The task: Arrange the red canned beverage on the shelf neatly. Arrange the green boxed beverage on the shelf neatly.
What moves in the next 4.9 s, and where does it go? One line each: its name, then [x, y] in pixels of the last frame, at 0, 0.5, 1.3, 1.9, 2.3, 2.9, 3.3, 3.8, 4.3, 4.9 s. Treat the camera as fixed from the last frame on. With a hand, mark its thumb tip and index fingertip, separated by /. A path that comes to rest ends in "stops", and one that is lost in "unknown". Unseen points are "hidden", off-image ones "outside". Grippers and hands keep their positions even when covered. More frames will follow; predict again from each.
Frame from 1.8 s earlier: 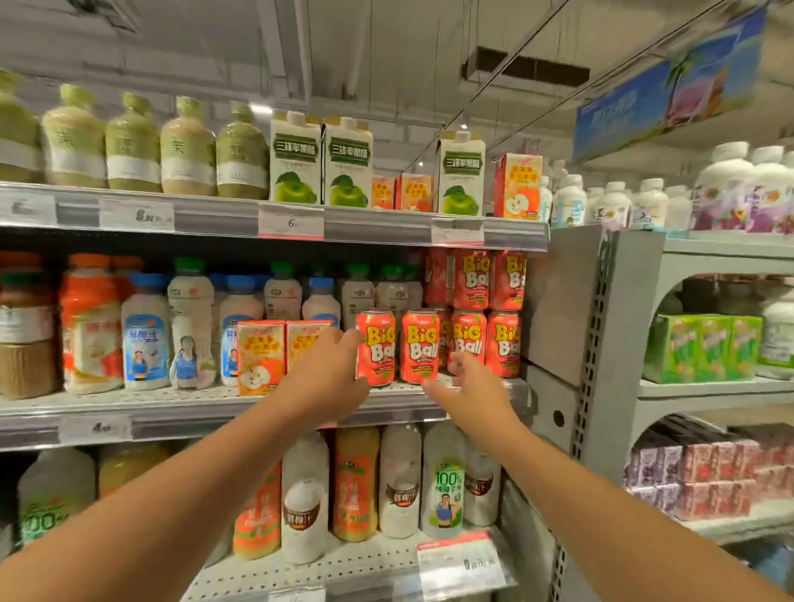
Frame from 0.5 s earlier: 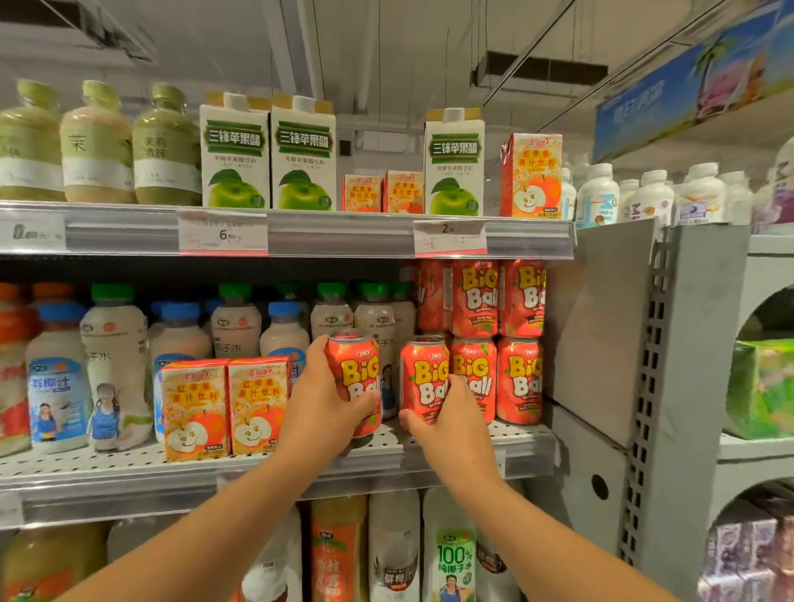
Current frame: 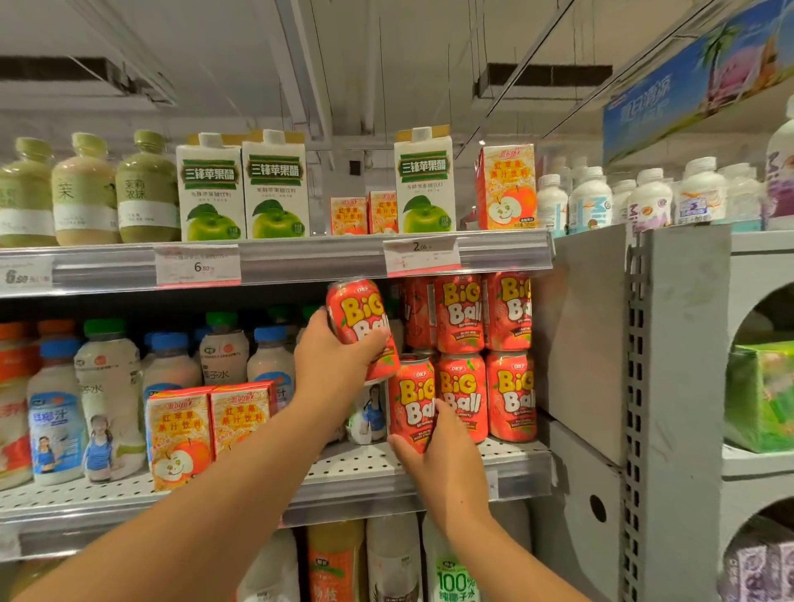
red Big Ball can: [363, 328] [373, 318] [406, 315] stops
green and white apple drink carton: [424, 181] [424, 181] [424, 181] [424, 181] [424, 181] [424, 181] [424, 181] [424, 181] [424, 181] [382, 178]
left hand: [385, 328]/[354, 312] [393, 305]/[364, 300] [430, 328]/[388, 292] [428, 334]/[403, 317] [423, 334]/[405, 317] [425, 337]/[405, 317] [399, 337]/[393, 297] [293, 312]/[298, 247] [287, 287]/[295, 259] [301, 269]/[310, 232]
right hand: [391, 429]/[433, 392] [393, 429]/[438, 390] [391, 430]/[439, 390] [391, 425]/[438, 393] [391, 424]/[436, 396] [391, 427]/[436, 397] [390, 435]/[436, 397] [402, 280]/[398, 236] [408, 193]/[453, 159] [354, 199]/[399, 171]

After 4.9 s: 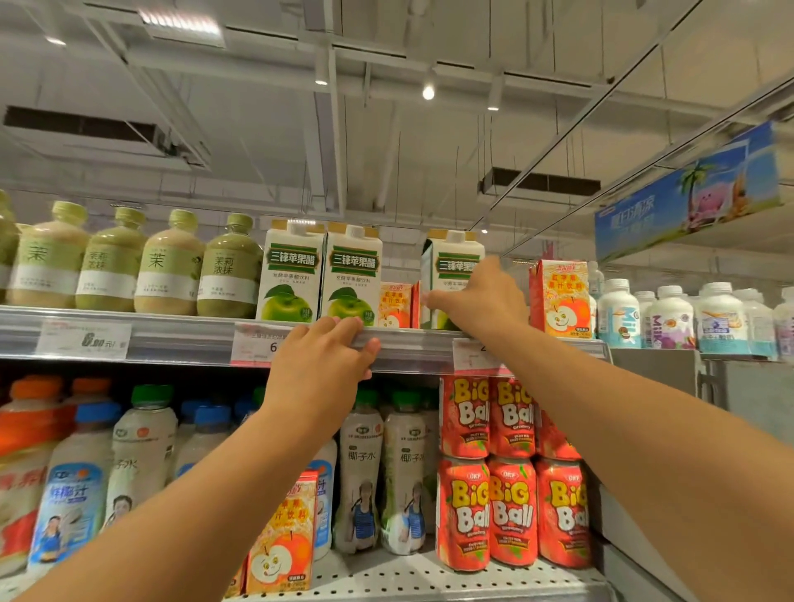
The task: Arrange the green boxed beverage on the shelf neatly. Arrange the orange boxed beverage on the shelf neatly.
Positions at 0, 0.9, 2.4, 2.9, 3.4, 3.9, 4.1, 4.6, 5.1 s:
green and white apple drink carton: [452, 278] [406, 276] stops
orange apple juice box: [284, 536] [284, 536] [278, 536] [278, 538] [494, 285] [489, 292] [485, 293] [497, 292] [504, 297]
orange apple juice box: [236, 581] [236, 581] [236, 581] [208, 541] [302, 539] [308, 536] stops
left hand: [373, 358]/[382, 322] [368, 367]/[381, 328] [247, 520]/[271, 447] [220, 532]/[235, 494] [314, 517]/[324, 471] [318, 535]/[319, 487] [320, 534]/[321, 484] [321, 535]/[322, 489] [318, 535]/[323, 475]
right hand: [424, 294]/[466, 273] [371, 306]/[422, 284] [287, 518]/[302, 459] [276, 525]/[298, 489] [493, 272]/[511, 229] [481, 277]/[491, 254] [480, 284]/[488, 253] [470, 297]/[482, 252] [467, 303]/[482, 254]

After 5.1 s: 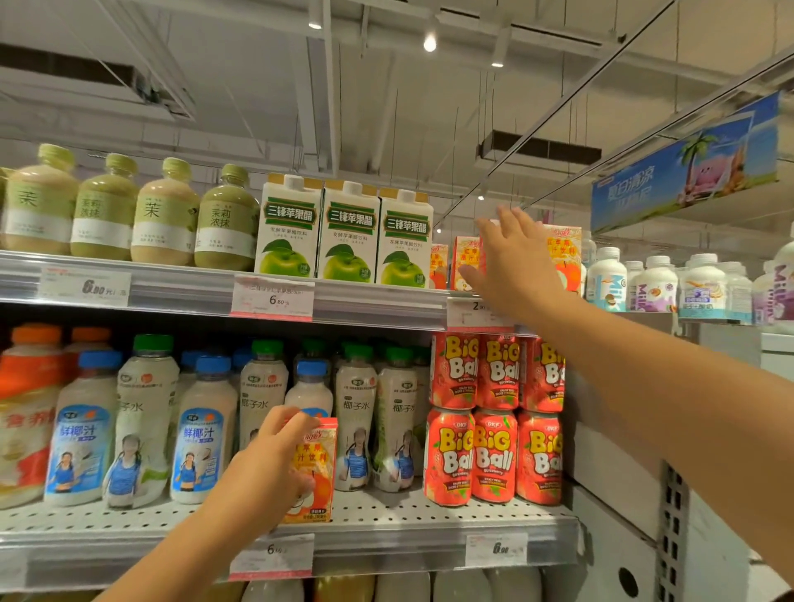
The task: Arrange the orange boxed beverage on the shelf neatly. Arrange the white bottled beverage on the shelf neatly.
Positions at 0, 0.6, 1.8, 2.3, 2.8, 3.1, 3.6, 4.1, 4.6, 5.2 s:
orange apple juice box: [309, 470] [376, 432] [461, 255] stops
left hand: [315, 472]/[320, 420] [386, 424]/[392, 364] [354, 363]/[357, 301] [351, 357]/[363, 294] [345, 363]/[359, 300] [215, 570]/[221, 494] [168, 587]/[210, 512] [139, 573]/[168, 520] outside/[157, 544] [145, 581]/[161, 543]
right hand: [462, 263]/[479, 215] [372, 411]/[364, 369] [459, 233]/[454, 222] [462, 256]/[447, 217] [447, 363]/[424, 304] [393, 497]/[360, 447] [304, 558]/[301, 498] [305, 560]/[304, 501] [305, 556]/[304, 497] [311, 562]/[302, 509]

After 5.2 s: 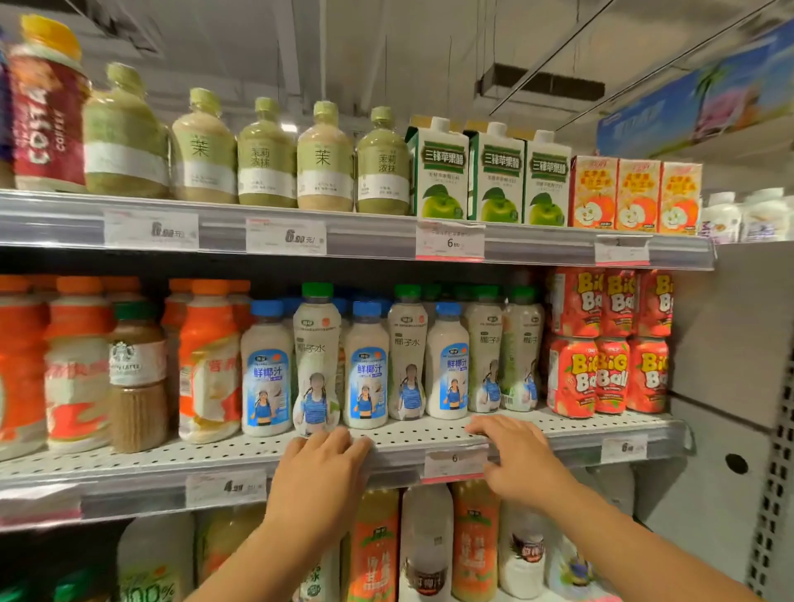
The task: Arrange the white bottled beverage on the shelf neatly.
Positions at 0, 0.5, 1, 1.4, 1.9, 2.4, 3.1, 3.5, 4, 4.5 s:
slim green-capped coconut water bottle: [316, 359] [318, 365] [319, 361] [311, 368] [165, 405] [160, 430] [271, 422] [419, 383] [469, 358] [463, 355]
blue-capped coconut milk bottle: [448, 361] [447, 363] [450, 361] [450, 368] [328, 373] [324, 370] [322, 358] stops
left hand: [366, 487]/[367, 459] [331, 317]/[322, 267] [342, 321]/[320, 281] [342, 344]/[316, 288] [201, 366]/[162, 293] [195, 382]/[165, 315] [314, 377]/[272, 311] [428, 357]/[378, 301] [356, 457]/[347, 438] [355, 457]/[345, 439]
right hand: [484, 466]/[460, 427] [437, 307]/[441, 282] [439, 317]/[453, 299] [432, 318]/[440, 298] [311, 310]/[329, 297] [301, 310]/[323, 295] [268, 444]/[278, 383] [392, 406]/[424, 361] [453, 371]/[476, 351] [449, 396]/[473, 377]

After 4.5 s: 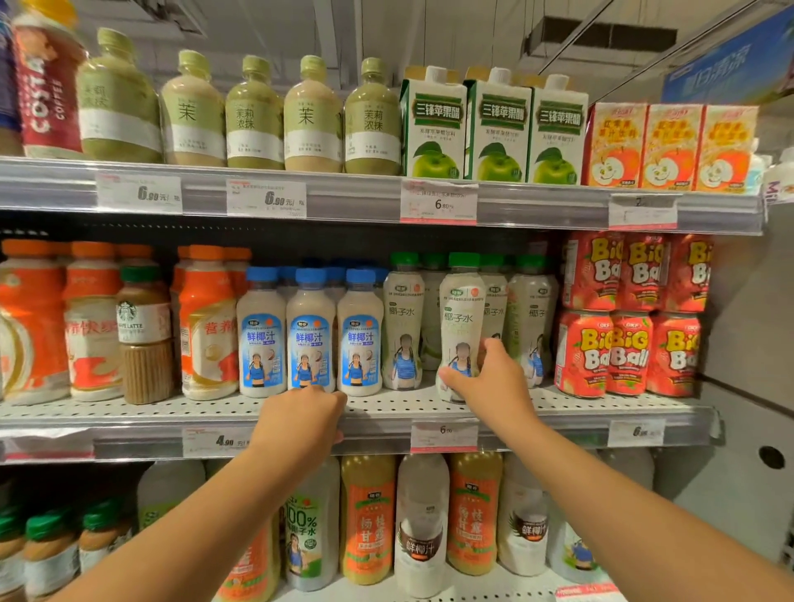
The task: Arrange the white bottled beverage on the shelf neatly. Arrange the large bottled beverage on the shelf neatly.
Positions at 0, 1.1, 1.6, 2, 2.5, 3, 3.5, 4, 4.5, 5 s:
slim green-capped coconut water bottle: [460, 326] [445, 315] stops
large orange mango drink bottle: [251, 559] [251, 559] [251, 559] [251, 559] [245, 529] [244, 527] [244, 545] [175, 598] outside outside
large white coconut milk bottle: [422, 525] [422, 525] [422, 525] [422, 525] [420, 520] [427, 520] [433, 538] [419, 553] outside outside
left hand: [342, 422]/[334, 404] [330, 435]/[335, 407] [322, 441]/[336, 403] [247, 567]/[258, 523] [260, 475]/[256, 473] [268, 474]/[255, 442] [269, 501]/[254, 490] [184, 508]/[172, 506] outside outside
right hand: [443, 367]/[471, 349] [451, 411]/[443, 403] [441, 430]/[447, 400] [427, 585]/[430, 524] [419, 460]/[432, 484] [414, 465]/[432, 471] [426, 506]/[438, 479] [396, 520]/[414, 496] [247, 573]/[270, 552] [185, 545]/[214, 519]

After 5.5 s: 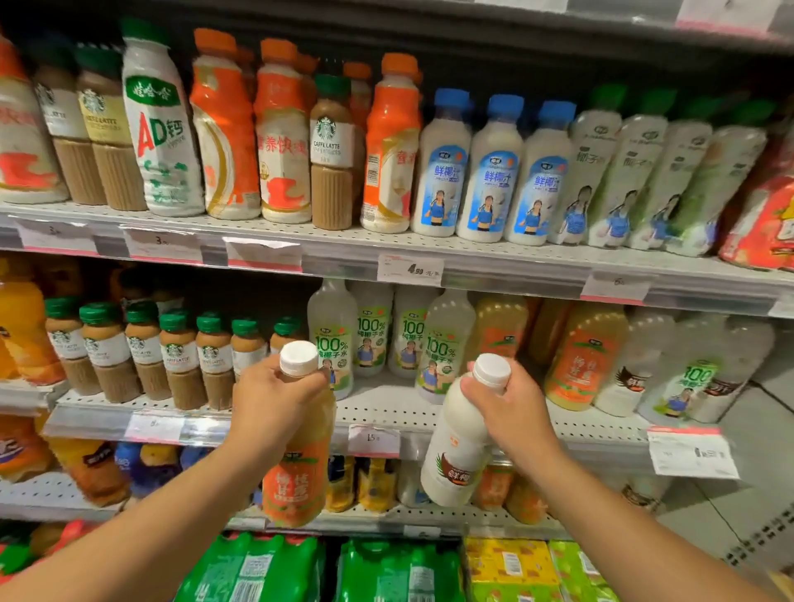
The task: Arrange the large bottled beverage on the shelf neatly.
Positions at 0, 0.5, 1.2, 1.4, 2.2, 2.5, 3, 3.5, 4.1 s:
large orange mango drink bottle: [298, 438] [449, 433] [631, 388] [621, 381] [600, 368] [575, 367] [568, 356] [591, 342] [591, 342]
large white coconut milk bottle: [463, 433] [624, 506] [731, 488] [726, 486] [712, 488] [697, 480] [720, 480] [788, 495] outside
left hand: [324, 373]/[312, 374] [475, 365]/[460, 371] [619, 326]/[600, 325] [610, 324]/[596, 323] [602, 318]/[570, 311] [577, 363]/[545, 327] [564, 349]/[551, 359] [744, 375]/[717, 341] [722, 333]/[702, 334]
right hand: [461, 379]/[473, 363] [630, 439]/[641, 425] [736, 431]/[740, 420] [733, 436]/[735, 424] [713, 442]/[716, 428] [697, 435]/[702, 419] [720, 436]/[725, 424] outside outside

